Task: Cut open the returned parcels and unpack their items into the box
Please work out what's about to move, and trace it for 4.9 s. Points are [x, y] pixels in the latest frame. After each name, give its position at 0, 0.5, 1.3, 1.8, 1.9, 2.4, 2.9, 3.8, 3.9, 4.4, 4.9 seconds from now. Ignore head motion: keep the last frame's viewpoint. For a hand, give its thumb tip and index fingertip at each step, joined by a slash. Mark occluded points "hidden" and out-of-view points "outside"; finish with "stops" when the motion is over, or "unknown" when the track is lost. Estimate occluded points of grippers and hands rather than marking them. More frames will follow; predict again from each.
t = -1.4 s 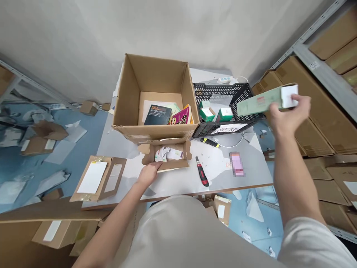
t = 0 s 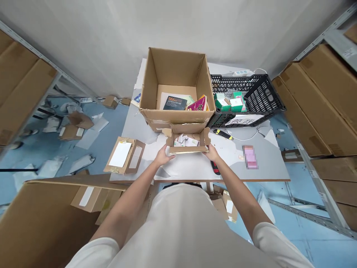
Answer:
small taped cardboard parcel: [187, 141] [183, 155] [190, 152] [209, 162] [215, 164] [256, 189] [260, 229] [262, 229] [261, 226] [257, 230] [276, 233]
crumpled white packing paper: [186, 141] hidden hidden [239, 160] stops
left hand: [175, 156]/[170, 146] [170, 159]/[168, 151] [179, 167]/[173, 156] [194, 166]/[194, 158] [199, 171]/[200, 161] [232, 200]/[235, 179] [247, 215]/[252, 200] [253, 215]/[256, 205] [252, 215]/[254, 204] [247, 205]/[245, 204] [252, 222]/[253, 217]
right hand: [202, 150]/[203, 142] [198, 165]/[200, 157] [195, 172]/[212, 165] [219, 189]/[224, 173] [226, 193]/[230, 177] [271, 220]/[274, 209] [273, 256]/[280, 248] [263, 224]/[267, 212] [262, 224]/[264, 212] [271, 224]/[266, 229] [253, 225]/[261, 215]

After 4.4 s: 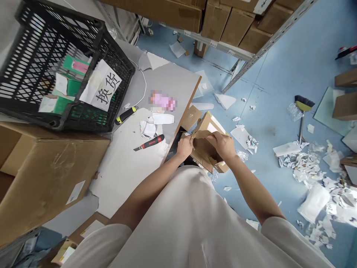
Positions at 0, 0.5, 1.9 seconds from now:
small taped cardboard parcel: [209, 146] [214, 136] [209, 136]
left hand: [192, 139]/[193, 139] [201, 149]/[198, 144] [192, 148]/[193, 143]
right hand: [207, 135]/[211, 138] [198, 154]/[197, 139] [221, 150]/[217, 151]

